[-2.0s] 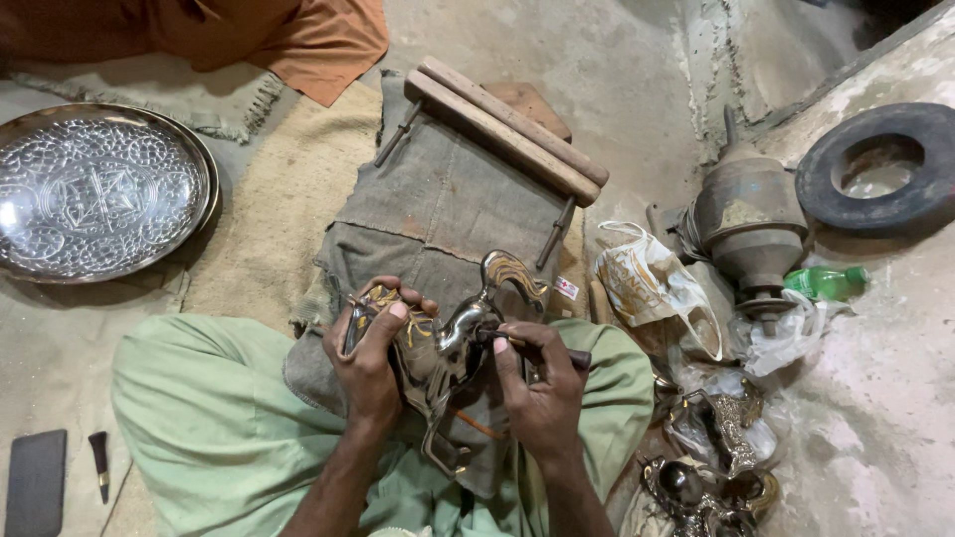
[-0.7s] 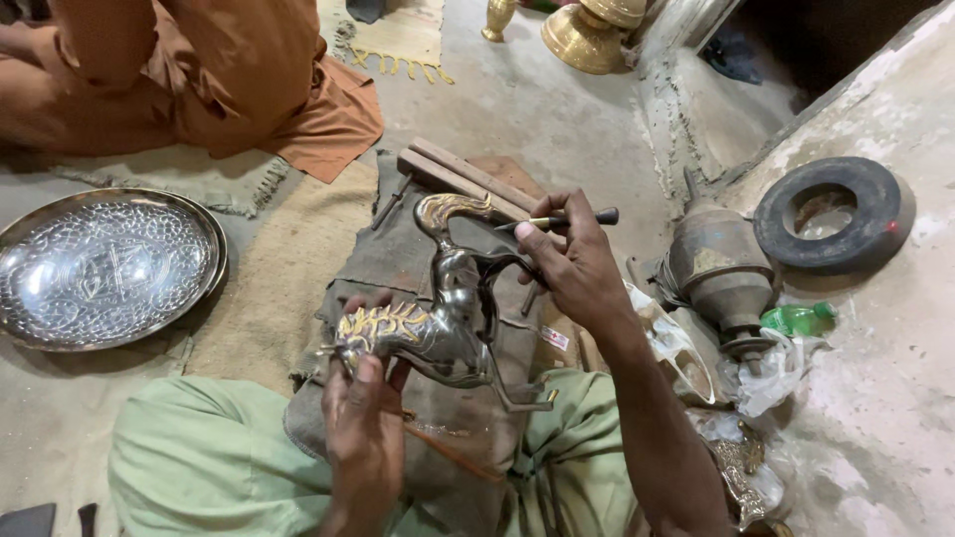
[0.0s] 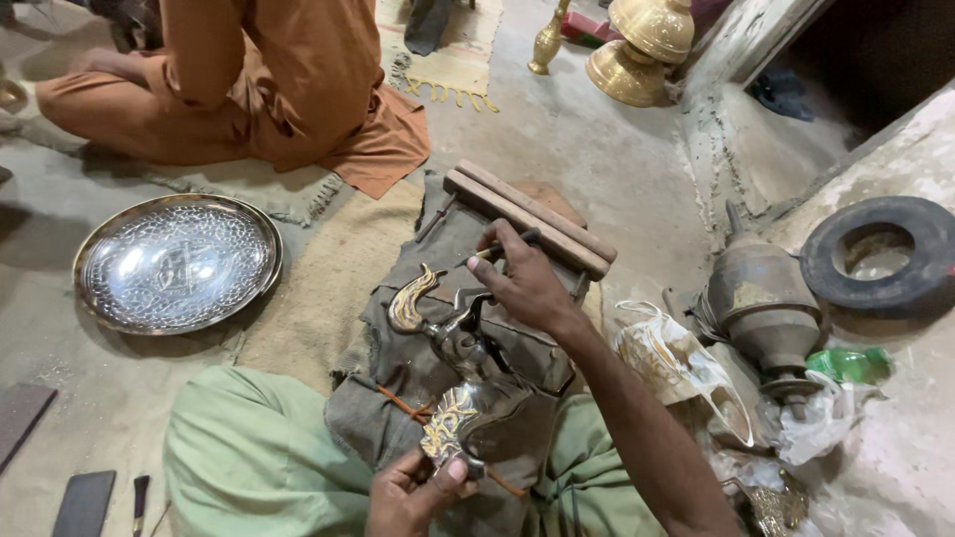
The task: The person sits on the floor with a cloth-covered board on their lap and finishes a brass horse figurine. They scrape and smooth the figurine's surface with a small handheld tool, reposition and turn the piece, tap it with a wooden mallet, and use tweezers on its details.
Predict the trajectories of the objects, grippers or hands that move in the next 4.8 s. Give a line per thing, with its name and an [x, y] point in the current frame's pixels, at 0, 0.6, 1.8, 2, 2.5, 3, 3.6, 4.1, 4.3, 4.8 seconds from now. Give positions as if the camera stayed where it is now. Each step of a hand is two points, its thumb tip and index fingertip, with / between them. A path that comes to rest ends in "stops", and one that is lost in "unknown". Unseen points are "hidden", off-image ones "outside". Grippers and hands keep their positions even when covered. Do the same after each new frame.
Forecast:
brass horse figurine: [475, 373] [458, 343] outside outside outside outside stops
small dark-handled chisel: [495, 249] [529, 269] outside outside outside outside outside outside outside outside
left hand: [454, 465]/[460, 447] [442, 427]/[422, 387] outside outside outside outside outside unknown
right hand: [472, 264]/[485, 248] [497, 283]/[517, 265] outside outside outside outside outside outside outside outside

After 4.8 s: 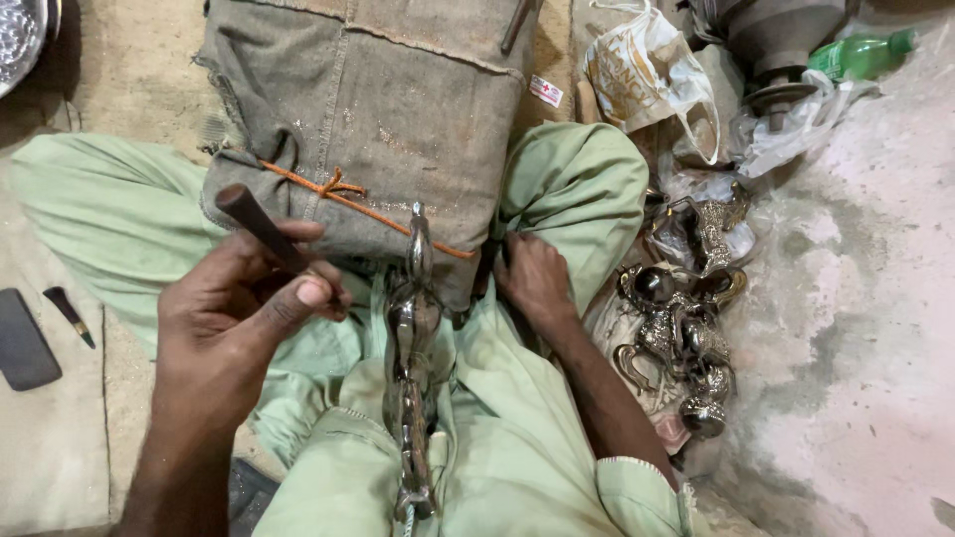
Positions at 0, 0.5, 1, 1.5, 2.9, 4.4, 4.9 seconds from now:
small dark-handled chisel: [281, 248] [301, 244] [339, 246] [356, 244] [463, 264] [404, 274] [413, 287]
dark metal tweezers: [506, 253] [539, 262] outside outside stops
wooden bar mallet: hidden hidden hidden hidden [603, 177] [518, 150] [531, 167]
left hand: [319, 286]/[314, 231] [334, 294]/[325, 221] [370, 298]/[356, 224] [385, 295]/[379, 228] [422, 303]/[467, 241] [419, 319]/[386, 252] [422, 324]/[391, 259]
right hand: [501, 258]/[509, 241] [538, 251]/[544, 251] outside [505, 219]/[510, 193] [635, 196]/[635, 158] [613, 146]/[558, 93] [614, 153]/[572, 100]

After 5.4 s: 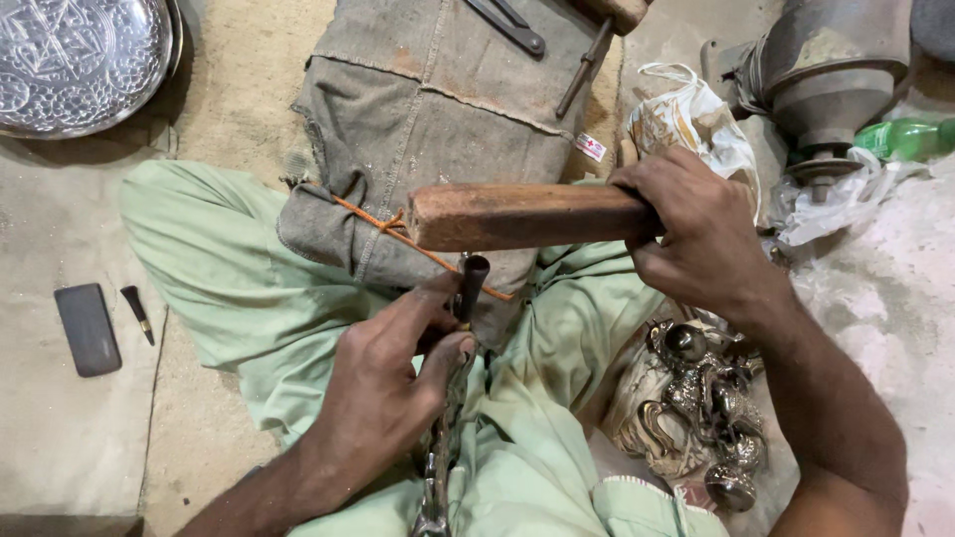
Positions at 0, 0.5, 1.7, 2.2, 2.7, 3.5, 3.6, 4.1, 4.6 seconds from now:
small dark-handled chisel: [469, 294] [485, 296] [526, 327] [523, 354] [447, 306] [480, 313] [478, 300] [417, 294] [401, 304]
wooden bar mallet: [564, 215] [598, 212] [669, 264] [693, 297] [641, 260] [621, 227] [630, 206] [537, 125] [565, 165]
left hand: [464, 342]/[455, 279] [464, 346]/[475, 277] [458, 394]/[499, 330] [447, 411]/[498, 348] [447, 353]/[452, 314] [463, 351]/[483, 294] [457, 348]/[471, 290] [440, 341]/[426, 306] [438, 350]/[418, 309]
right hand: [642, 232]/[617, 181] [639, 252]/[630, 201] [633, 280]/[656, 258] [655, 283]/[685, 257] [672, 272]/[677, 240] [681, 225]/[669, 179] [683, 217]/[671, 172] [653, 169]/[603, 115] [640, 164]/[587, 116]

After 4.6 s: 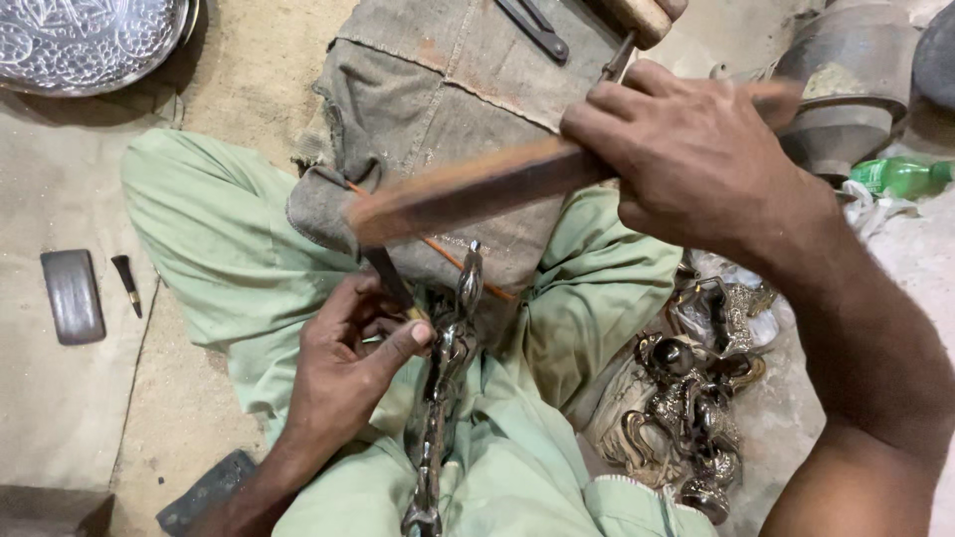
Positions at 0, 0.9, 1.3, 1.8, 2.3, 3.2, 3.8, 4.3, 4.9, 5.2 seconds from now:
small dark-handled chisel: [392, 283] [472, 290] [484, 327] [484, 382] [455, 306] [402, 296] [374, 297] [445, 293] [467, 303] [463, 339]
wooden bar mallet: [560, 164] [607, 238] [707, 265] [658, 352] [627, 233] [533, 126] [533, 136] [583, 203] [656, 240] [612, 293]
left hand: [425, 330]/[408, 290] [454, 328]/[469, 267] [449, 345]/[496, 308] [395, 366]/[491, 354] [436, 339]/[465, 292] [423, 331]/[417, 299] [411, 333]/[390, 305] [444, 332]/[436, 270] [446, 335]/[477, 281] [423, 354]/[480, 310]
right hand: [628, 169]/[583, 120] [674, 256]/[671, 208] [668, 270]/[681, 264] [686, 240]/[722, 245] [699, 226]/[686, 186] [648, 177]/[608, 114] [603, 134]/[530, 105] [670, 198]/[639, 137] [674, 272]/[676, 223] [669, 272]/[670, 228]

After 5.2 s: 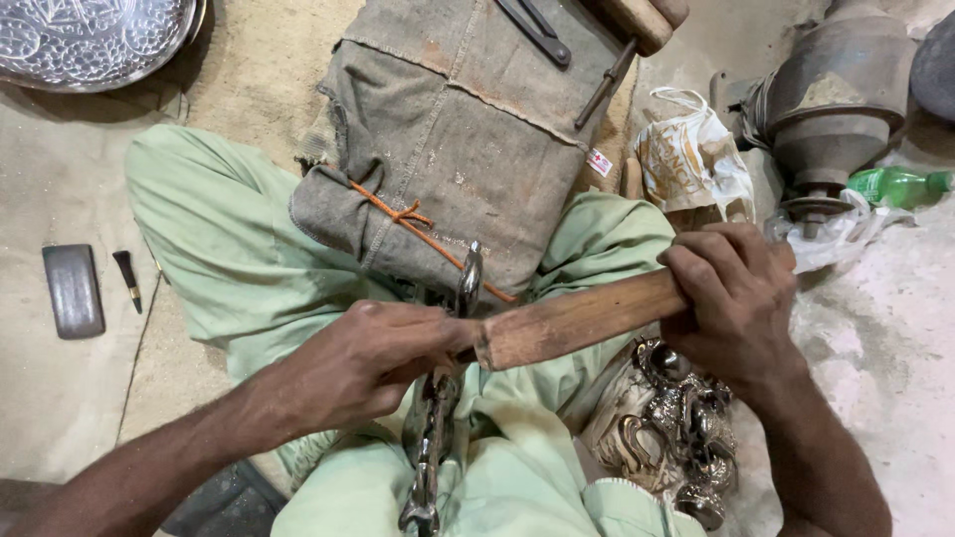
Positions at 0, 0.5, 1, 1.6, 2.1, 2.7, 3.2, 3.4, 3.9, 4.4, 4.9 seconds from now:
small dark-handled chisel: [464, 355] [409, 341] [395, 319] [420, 308] [418, 314] [435, 323] [475, 352] [485, 362] [508, 384] [501, 379] [419, 296]
wooden bar mallet: [612, 309] [563, 242] [509, 199] [540, 208] [542, 240] [590, 276] [614, 325] [631, 353] [588, 380] [595, 354] [586, 248]
left hand: [424, 369]/[481, 327] [423, 355]/[425, 315] [424, 358]/[411, 318] [427, 350]/[411, 275] [418, 348]/[412, 305] [427, 356]/[436, 300] [424, 381]/[483, 331] [420, 386]/[496, 335] [415, 394]/[519, 359] [413, 400]/[509, 356] [435, 336]/[418, 262]
right hand: [669, 289]/[670, 247] [642, 232]/[610, 181] [636, 215]/[586, 172] [632, 251]/[599, 190] [642, 262]/[607, 196] [638, 293]/[629, 246] [608, 329]/[622, 300] [596, 332]/[622, 317] [608, 321]/[635, 329] [604, 326]/[621, 315] [607, 292]/[618, 245]

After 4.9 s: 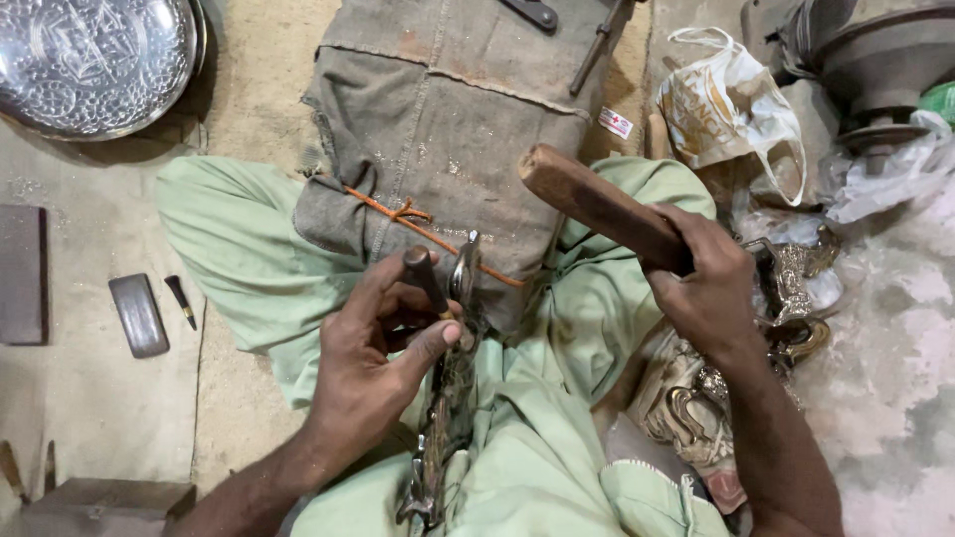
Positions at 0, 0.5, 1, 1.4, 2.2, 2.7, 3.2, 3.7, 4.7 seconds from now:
small dark-handled chisel: [433, 289] [441, 295] [442, 303] [478, 280] [516, 297] [550, 333] [548, 334] [456, 298] [436, 340]
wooden bar mallet: [619, 213] [602, 187] [614, 194] [611, 206] [621, 265] [628, 324] [634, 310] [598, 224] [569, 237]
left hand: [455, 330]/[428, 253] [462, 333]/[427, 263] [459, 333]/[424, 257] [475, 335]/[473, 260] [478, 348]/[506, 281] [467, 375]/[535, 315] [478, 370]/[529, 307] [459, 341]/[450, 267] [450, 352]/[429, 312]
right hand: [649, 259]/[656, 204] [680, 205]/[662, 140] [699, 186]/[671, 128] [694, 231]/[678, 167] [642, 287]/[660, 248] [611, 310]/[638, 291] [617, 310]/[646, 292] [647, 250]/[636, 198] [687, 210]/[635, 143]

